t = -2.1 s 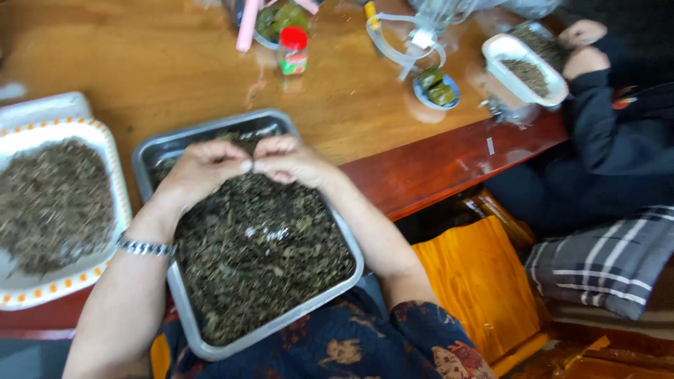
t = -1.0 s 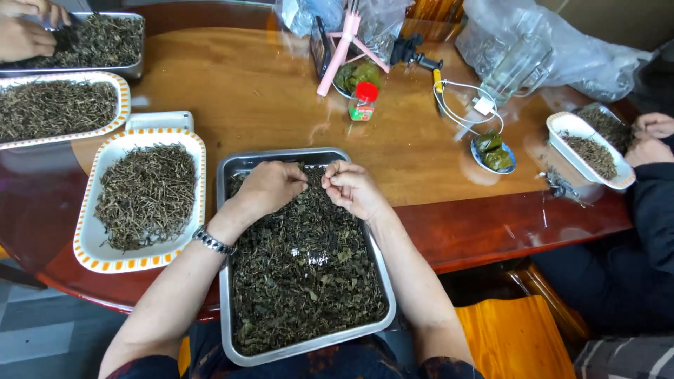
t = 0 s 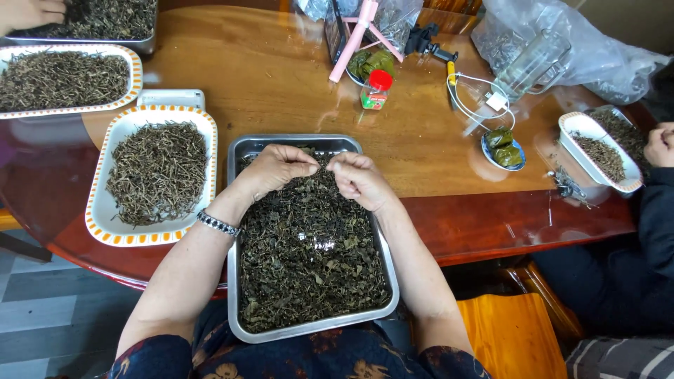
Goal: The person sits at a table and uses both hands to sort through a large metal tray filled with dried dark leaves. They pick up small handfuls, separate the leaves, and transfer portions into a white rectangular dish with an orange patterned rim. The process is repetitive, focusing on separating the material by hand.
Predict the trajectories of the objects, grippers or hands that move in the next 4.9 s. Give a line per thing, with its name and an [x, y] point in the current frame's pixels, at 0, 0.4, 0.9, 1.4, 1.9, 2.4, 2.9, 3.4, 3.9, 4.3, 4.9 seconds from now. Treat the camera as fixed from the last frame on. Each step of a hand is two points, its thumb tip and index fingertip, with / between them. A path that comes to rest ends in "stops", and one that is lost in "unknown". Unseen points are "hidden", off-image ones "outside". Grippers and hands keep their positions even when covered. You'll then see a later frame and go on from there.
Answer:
left hand: [316, 168]/[316, 164] [305, 146]/[303, 148] [297, 137]/[293, 139] [290, 136]/[292, 132] [289, 137]/[292, 133] [291, 139]/[294, 133] [292, 140]/[296, 135] [292, 140]/[297, 135] [316, 171]/[321, 162] [315, 165]/[317, 161] [284, 131]/[283, 141]
right hand: [335, 163]/[332, 169] [343, 165]/[340, 160] [346, 194]/[343, 187] [324, 191]/[326, 192] [312, 193]/[308, 190] [304, 191]/[306, 183] [316, 192]/[311, 184] [308, 192]/[306, 190] [337, 178]/[334, 180] [319, 173]/[318, 177] [308, 210]/[309, 199]

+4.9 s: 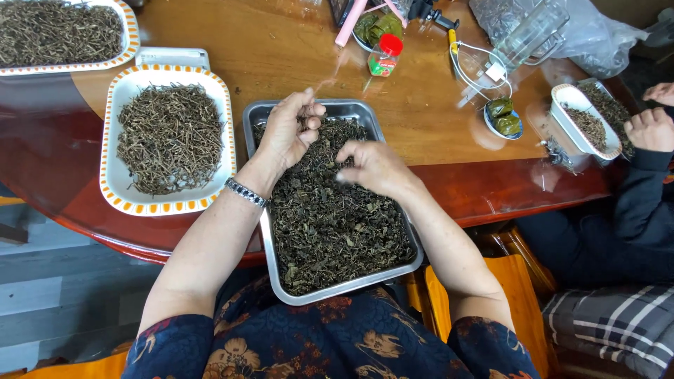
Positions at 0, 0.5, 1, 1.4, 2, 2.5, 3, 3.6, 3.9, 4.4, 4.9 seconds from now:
left hand: [312, 90]/[311, 101] [303, 88]/[309, 98] [289, 82]/[298, 92] [294, 82]/[302, 93] [296, 82]/[305, 93] [299, 81]/[307, 93] [306, 87]/[312, 98] [349, 139]/[347, 135] [340, 117]/[336, 124] [304, 88]/[300, 97] [288, 85]/[292, 85]
right hand: [337, 173]/[336, 162] [344, 157]/[342, 147] [318, 168]/[310, 163] [366, 162]/[361, 148] [361, 160]/[357, 159] [359, 166]/[354, 158] [370, 154]/[366, 150] [353, 146]/[350, 146] [344, 148]/[340, 140] [352, 170]/[350, 165] [335, 162]/[331, 156]

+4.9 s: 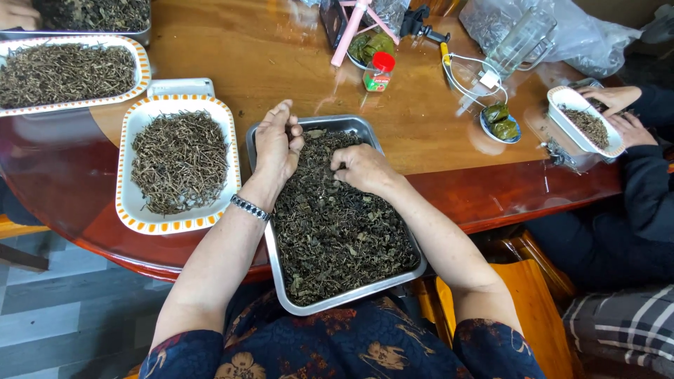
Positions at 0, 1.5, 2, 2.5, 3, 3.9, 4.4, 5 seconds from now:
large metal tray of dried dark leaves: [331, 214] [331, 214] [337, 207] [336, 206] [332, 203] [343, 195] [342, 197] [340, 200]
left hand: [285, 105]/[289, 105] [335, 138]/[350, 146] [197, 87]/[227, 95] [182, 128]/[170, 122] [181, 191]/[163, 181] [197, 208]/[164, 177] [297, 194]/[285, 158] [351, 157]/[353, 147]
right hand: [333, 175]/[330, 169] [357, 160]/[325, 125] [376, 127]/[360, 121] [389, 120]/[372, 118] [371, 142]/[368, 121] [381, 138]/[381, 118] [385, 124]/[380, 130] [386, 121]/[380, 119]

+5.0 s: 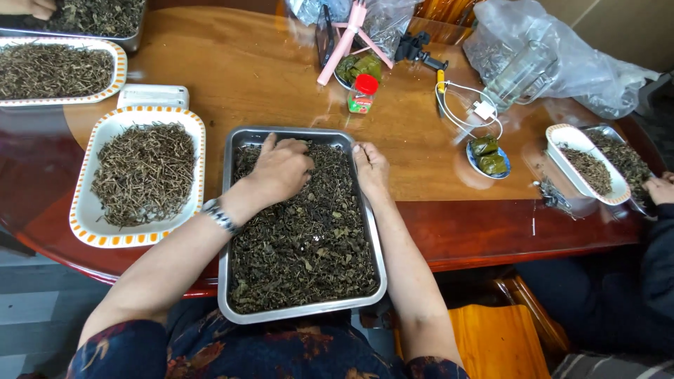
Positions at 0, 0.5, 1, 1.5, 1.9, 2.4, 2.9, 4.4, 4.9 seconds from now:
left hand: [309, 182]/[314, 172] [329, 169]/[325, 170] [284, 164]/[282, 167] [288, 194]/[286, 176] [285, 186]/[284, 186] [273, 187]/[280, 183] [278, 193]/[283, 179] [318, 192]/[324, 177] [279, 225]/[286, 230]
right hand: [356, 147]/[351, 145] [359, 143]/[351, 144] [351, 156]/[350, 153] [305, 203]/[315, 179] [307, 190]/[306, 177] [335, 205]/[331, 188] [328, 192]/[324, 184] [323, 185]/[319, 186] [343, 203]/[336, 192]

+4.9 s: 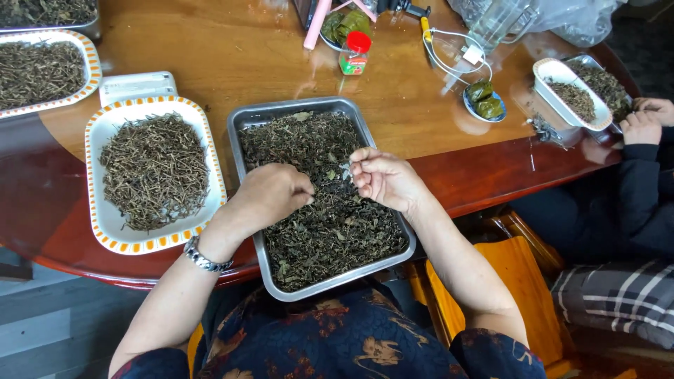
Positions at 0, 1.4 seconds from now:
left hand: [307, 197]/[314, 200] [310, 212]/[307, 218]
right hand: [361, 165]/[352, 156] [350, 173]/[347, 170]

